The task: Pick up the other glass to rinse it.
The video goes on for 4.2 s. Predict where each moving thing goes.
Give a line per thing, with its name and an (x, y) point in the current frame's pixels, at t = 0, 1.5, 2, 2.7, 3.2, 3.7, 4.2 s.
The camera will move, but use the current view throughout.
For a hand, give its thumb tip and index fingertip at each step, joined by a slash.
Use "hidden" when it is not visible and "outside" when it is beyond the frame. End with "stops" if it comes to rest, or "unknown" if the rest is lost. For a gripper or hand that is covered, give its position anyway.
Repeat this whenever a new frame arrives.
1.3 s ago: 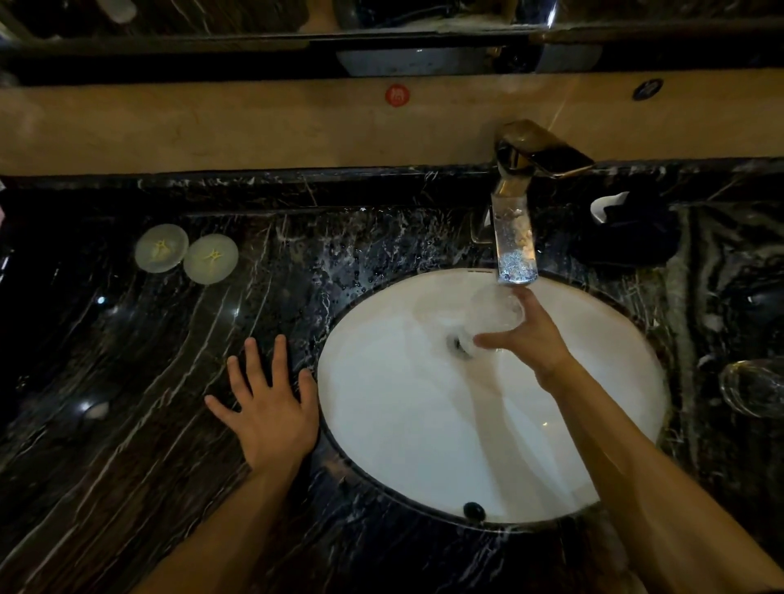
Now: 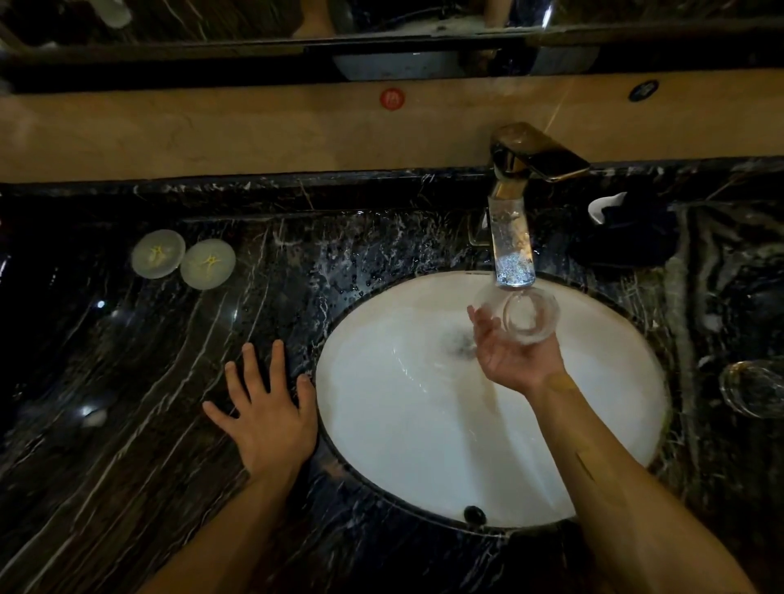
clear drinking glass: (524, 314) (503, 312) (500, 317) (482, 339) (516, 339) (577, 418) (599, 448)
left hand: (302, 378)/(275, 346) (302, 378)/(276, 347) (302, 378)/(274, 346) (302, 378)/(275, 348) (305, 379)/(279, 350) (549, 206)/(557, 119) (548, 263)/(564, 171)
right hand: (528, 293)/(470, 307) (474, 337)/(506, 285) (472, 340)/(509, 292) (486, 318)/(483, 322) (541, 321)/(481, 343) (580, 385)/(535, 409) (607, 409)/(563, 436)

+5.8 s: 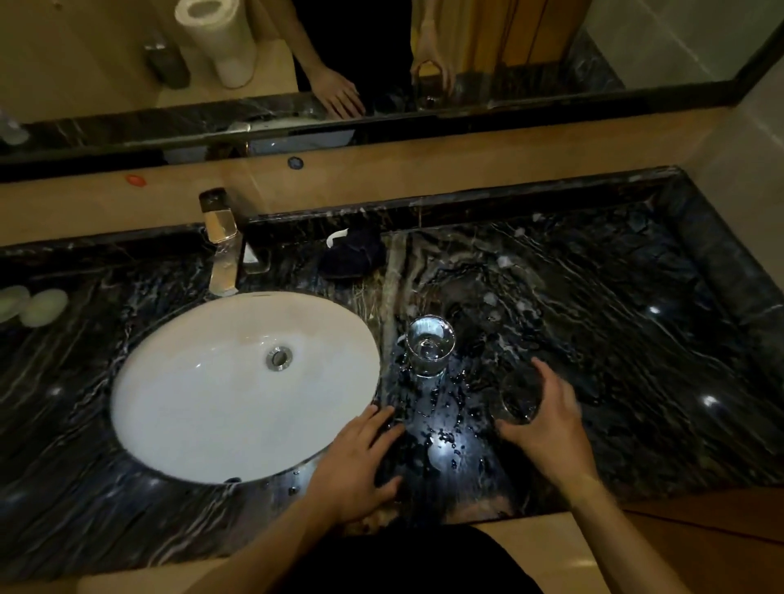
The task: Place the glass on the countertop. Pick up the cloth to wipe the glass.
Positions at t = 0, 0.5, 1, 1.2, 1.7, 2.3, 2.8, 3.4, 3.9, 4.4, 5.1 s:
clear drinking glass: (430, 343) (430, 343) (435, 347) (436, 345) (434, 316) (439, 330) (433, 353) (415, 353) (419, 349) (426, 366) (427, 364)
dark navy cloth: (353, 254) (353, 254) (357, 252) (358, 249) (345, 239) (343, 318) (403, 344) (410, 359) (424, 353) (422, 375) (427, 368)
left hand: (403, 479)/(402, 425) (361, 315)/(358, 310) (371, 251)/(359, 231) (361, 240)/(356, 230) (332, 226)/(332, 215) (316, 280)/(329, 279) (428, 381)/(406, 319) (416, 385)/(423, 345) (446, 381)/(444, 310) (412, 377)/(444, 354) (422, 359)/(455, 346)
right hand: (493, 422)/(534, 361) (400, 365)/(450, 298) (408, 366)/(437, 321) (409, 363)/(436, 319) (403, 338)/(431, 287) (415, 362)/(433, 296) (406, 378)/(413, 314) (404, 378)/(399, 303) (443, 293)/(423, 306) (413, 318)/(402, 353) (420, 315)/(415, 341)

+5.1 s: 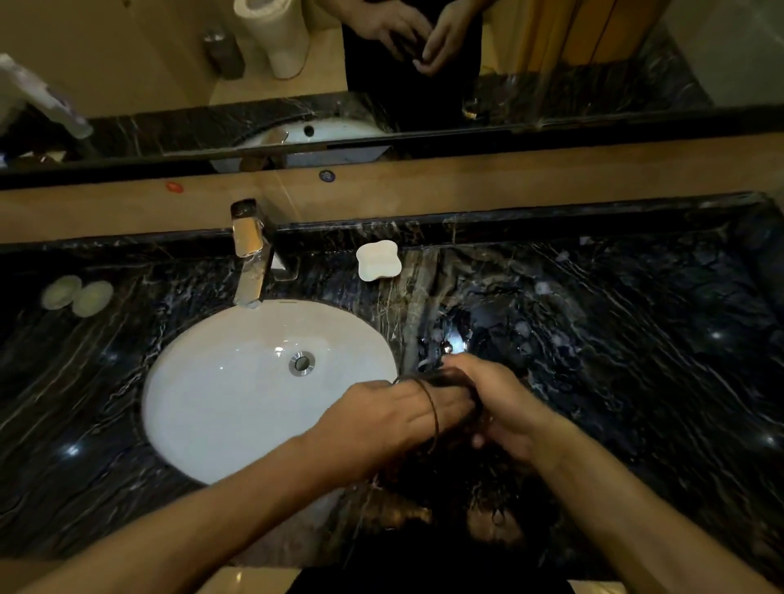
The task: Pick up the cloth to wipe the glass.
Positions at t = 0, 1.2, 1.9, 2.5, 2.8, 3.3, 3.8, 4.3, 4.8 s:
clear drinking glass: (443, 405) (447, 381) (436, 379) (452, 390) (453, 389) (437, 357) (449, 387) (465, 409) (454, 378)
dark navy cloth: (441, 416) (426, 410) (419, 402) (445, 406) (452, 402) (413, 386) (445, 406) (453, 423) (453, 385)
left hand: (435, 411)/(472, 399) (466, 425)/(475, 381) (451, 411)/(463, 376) (442, 412)/(467, 377) (472, 413)/(480, 366) (460, 373)/(460, 351) (448, 414)/(473, 383) (439, 427)/(476, 405) (462, 410)/(472, 351)
right hand: (439, 355)/(431, 386) (478, 365)/(466, 334) (457, 364)/(447, 337) (463, 340)/(436, 354) (480, 334)/(454, 344) (462, 351)/(452, 314) (454, 335)/(428, 361) (444, 356)/(456, 394) (471, 321)/(446, 347)

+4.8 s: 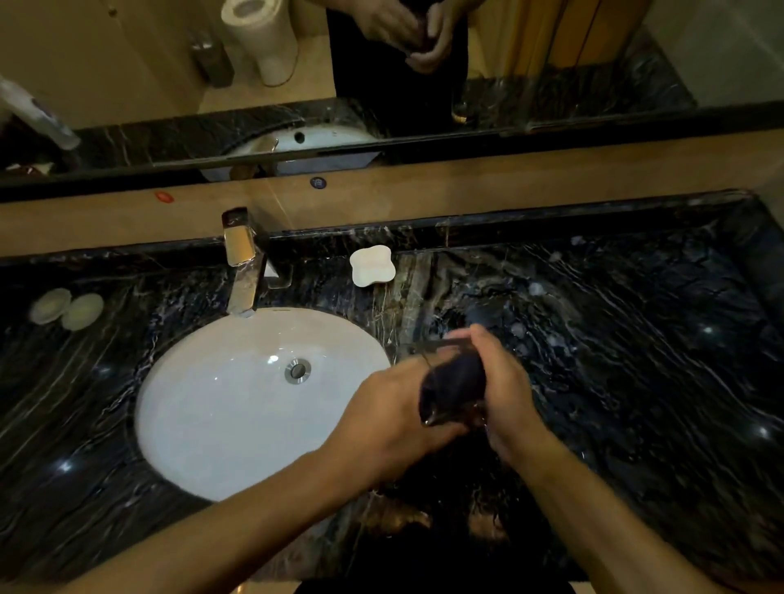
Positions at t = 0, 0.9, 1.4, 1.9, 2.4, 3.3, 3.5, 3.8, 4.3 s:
clear drinking glass: (451, 383) (452, 397) (463, 406) (463, 389) (460, 390) (471, 428) (461, 394) (462, 369) (443, 392)
dark navy cloth: (450, 391) (444, 402) (452, 422) (460, 403) (444, 399) (417, 423) (356, 353) (430, 376) (416, 349)
left hand: (459, 415)/(468, 356) (445, 432)/(463, 383) (433, 421)/(482, 401) (453, 422)/(489, 375) (465, 435)/(469, 385) (424, 459)/(443, 409) (383, 359)/(389, 319) (473, 414)/(446, 361) (421, 335)/(430, 317)
right hand: (466, 326)/(442, 352) (464, 341)/(433, 366) (452, 346)/(441, 404) (470, 340)/(449, 370) (480, 359)/(457, 359) (468, 467)/(419, 422) (459, 421)/(435, 331) (451, 323)/(427, 332) (443, 352)/(420, 350)

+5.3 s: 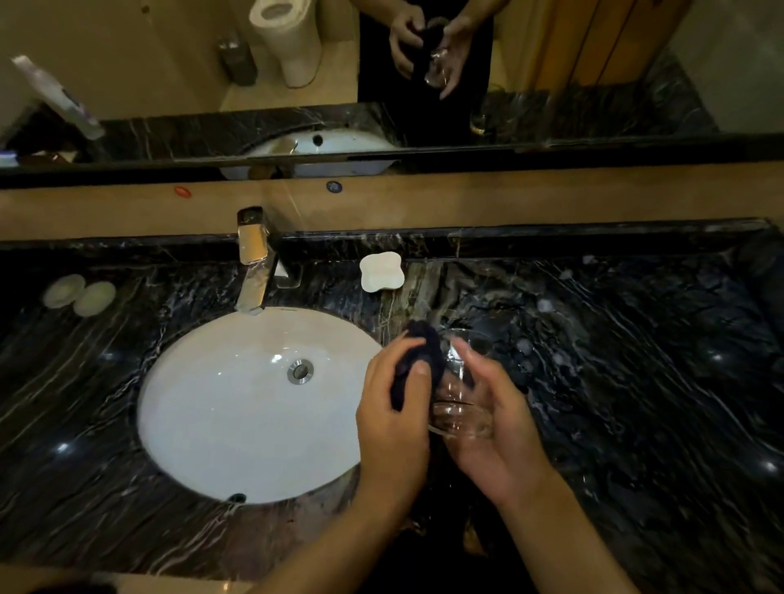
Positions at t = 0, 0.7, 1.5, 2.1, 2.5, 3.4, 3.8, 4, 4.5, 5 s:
clear drinking glass: (461, 386) (451, 393) (462, 384) (444, 381) (460, 382) (457, 386) (445, 387) (460, 396) (460, 389) (462, 382)
dark navy cloth: (418, 361) (416, 345) (424, 359) (402, 345) (430, 411) (431, 409) (404, 350) (431, 359) (413, 364) (442, 395)
left hand: (424, 361)/(430, 336) (422, 347)/(426, 318) (438, 370)/(439, 337) (401, 344)/(411, 308) (467, 435)/(449, 393) (447, 422)/(444, 386) (417, 333)/(417, 314) (444, 368)/(443, 338) (422, 354)/(420, 328) (452, 416)/(453, 379)
right hand: (458, 352)/(431, 338) (447, 366)/(411, 348) (445, 353)/(427, 343) (452, 354)/(413, 339) (483, 334)/(439, 347) (472, 339)/(429, 348) (464, 346)/(421, 354) (452, 349)/(433, 349) (477, 346)/(413, 362) (466, 338)/(451, 345)

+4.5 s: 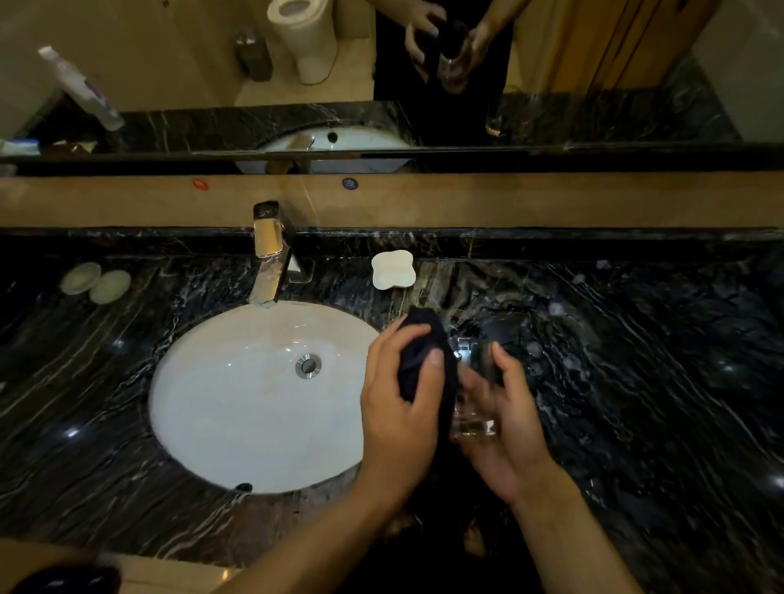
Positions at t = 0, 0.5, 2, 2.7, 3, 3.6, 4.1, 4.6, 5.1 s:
clear drinking glass: (472, 388) (473, 381) (469, 373) (472, 378) (462, 376) (465, 389) (444, 380) (448, 384) (500, 387)
dark navy cloth: (428, 361) (455, 393) (444, 396) (435, 391) (413, 380) (444, 362) (411, 362) (411, 395) (378, 371)
left hand: (437, 352)/(436, 326) (465, 415)/(467, 378) (456, 417)/(457, 381) (444, 396)/(443, 362) (414, 366)/(424, 349) (454, 357)/(462, 334) (384, 339)/(429, 342) (411, 362)/(455, 360) (368, 350)/(378, 336)
right hand: (490, 346)/(426, 359) (481, 337)/(462, 345) (479, 341)/(441, 350) (474, 339)/(434, 344) (478, 337)/(446, 337) (467, 341)/(446, 336) (440, 366)/(462, 323) (415, 397)/(456, 326) (456, 393)/(500, 337)

